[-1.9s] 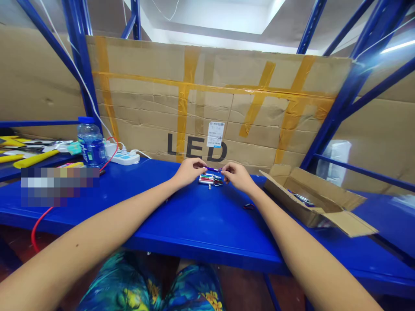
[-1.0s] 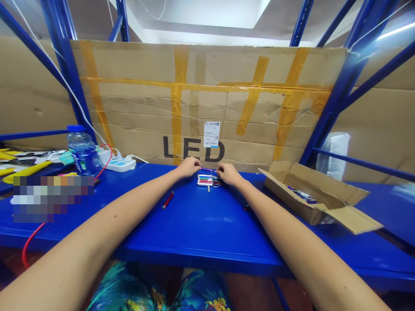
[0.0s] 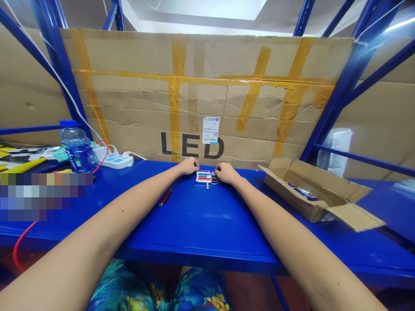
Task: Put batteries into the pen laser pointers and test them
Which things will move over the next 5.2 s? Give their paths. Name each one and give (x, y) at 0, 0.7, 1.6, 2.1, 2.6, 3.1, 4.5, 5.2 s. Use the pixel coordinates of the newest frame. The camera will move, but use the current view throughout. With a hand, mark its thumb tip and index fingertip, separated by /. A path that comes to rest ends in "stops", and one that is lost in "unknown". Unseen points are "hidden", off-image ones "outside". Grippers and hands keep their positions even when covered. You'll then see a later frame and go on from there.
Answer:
red pen laser pointer body: (165, 198) (165, 198) (186, 193) (236, 184) (232, 186) (231, 187) (216, 180) (217, 181)
left hand: (198, 170)/(199, 171) (201, 165)/(201, 167) (182, 196)/(184, 195) (197, 193)/(192, 193) (205, 185)/(209, 187) (203, 189)/(209, 191) (212, 175)/(215, 176) (213, 179)/(217, 180)
right hand: (217, 171)/(215, 174) (218, 168)/(217, 173) (176, 204)/(188, 204) (234, 188)/(238, 190) (232, 189)/(235, 191) (233, 191)/(234, 192) (215, 180)/(215, 184) (217, 184)/(214, 182)

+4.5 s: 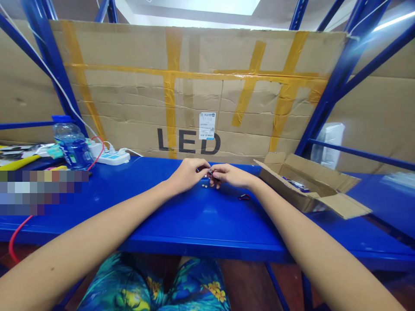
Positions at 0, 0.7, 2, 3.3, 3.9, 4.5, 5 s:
red pen laser pointer body: (213, 175) (213, 176) (215, 167) (214, 176) (210, 175) (208, 177) (207, 180)
left hand: (208, 169)/(211, 170) (209, 173)/(213, 174) (210, 165)/(211, 165) (210, 173)/(213, 173) (200, 184)/(193, 184) (196, 182)/(191, 180) (188, 190)/(182, 191)
right hand: (211, 174)/(211, 178) (213, 178)/(210, 176) (211, 169)/(214, 169) (214, 181)/(210, 181) (210, 178)/(209, 180) (205, 183)/(207, 186) (207, 185)/(205, 187)

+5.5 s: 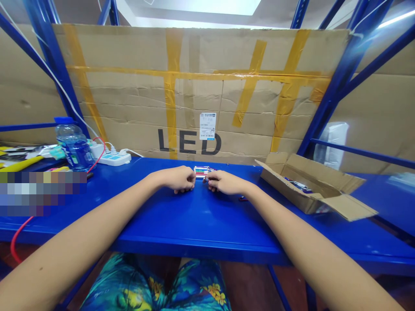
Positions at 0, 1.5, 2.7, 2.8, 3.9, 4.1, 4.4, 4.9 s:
red pen laser pointer body: (208, 180) (214, 171) stops
left hand: (191, 188)/(191, 189) (206, 175)/(205, 174) stops
right hand: (208, 183)/(211, 187) (211, 173)/(212, 173) (210, 172)/(208, 176) (209, 173)/(208, 176) (213, 173)/(212, 175) stops

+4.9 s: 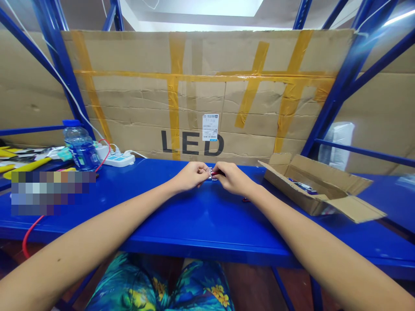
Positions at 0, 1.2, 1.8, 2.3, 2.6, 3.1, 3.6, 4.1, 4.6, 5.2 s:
red pen laser pointer body: (216, 173) (217, 173) (217, 172) (217, 174) (217, 174) (215, 172) (217, 174) (220, 179) (222, 181) (222, 181)
left hand: (211, 175)/(210, 177) (213, 174)/(210, 176) (212, 174)/(209, 176) (211, 176)/(211, 178) (212, 174)/(211, 177) (212, 174)/(210, 176) (212, 177)/(212, 180) (213, 178)/(214, 179) (214, 180)/(215, 181) (215, 181)/(217, 181)
right hand: (216, 175)/(214, 176) (214, 173)/(215, 179) (215, 174)/(216, 176) (216, 173)/(218, 182) (215, 180)/(215, 175) (215, 174)/(215, 177) (215, 176)/(219, 182) stops

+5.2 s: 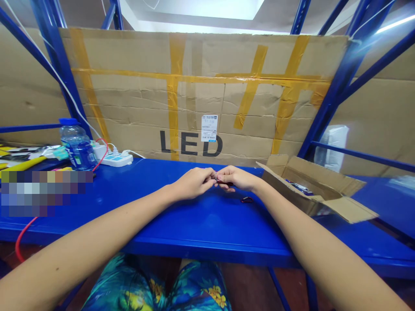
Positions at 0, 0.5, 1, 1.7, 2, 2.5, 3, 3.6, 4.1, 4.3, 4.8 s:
red pen laser pointer body: (221, 182) (207, 172) (203, 170) (205, 171) (207, 171) (207, 173) (209, 176) (205, 172) (207, 176) (209, 179) (211, 173)
red laser pointer end cap with clip: (246, 200) (246, 200) (247, 199) (215, 173) (214, 171) (213, 173) (213, 175) (215, 172) (215, 180) (217, 179) (219, 174)
left hand: (214, 182)/(216, 182) (203, 166)/(203, 167) (202, 160)/(200, 161) (208, 169)/(209, 169) (209, 174)/(211, 171) (211, 176)/(213, 175) (211, 178)/(212, 177) (207, 174)/(205, 171) (210, 179)/(213, 177) (210, 167)/(209, 165) (187, 146)/(200, 158)
right hand: (216, 178)/(219, 185) (224, 171)/(237, 180) (238, 202)/(245, 200) (214, 177)/(215, 176) (213, 176)/(211, 173) (215, 175)/(214, 180) (216, 175)/(209, 178) (216, 174)/(210, 173) (210, 178)/(212, 183) (212, 175)/(217, 181) (214, 170)/(221, 176)

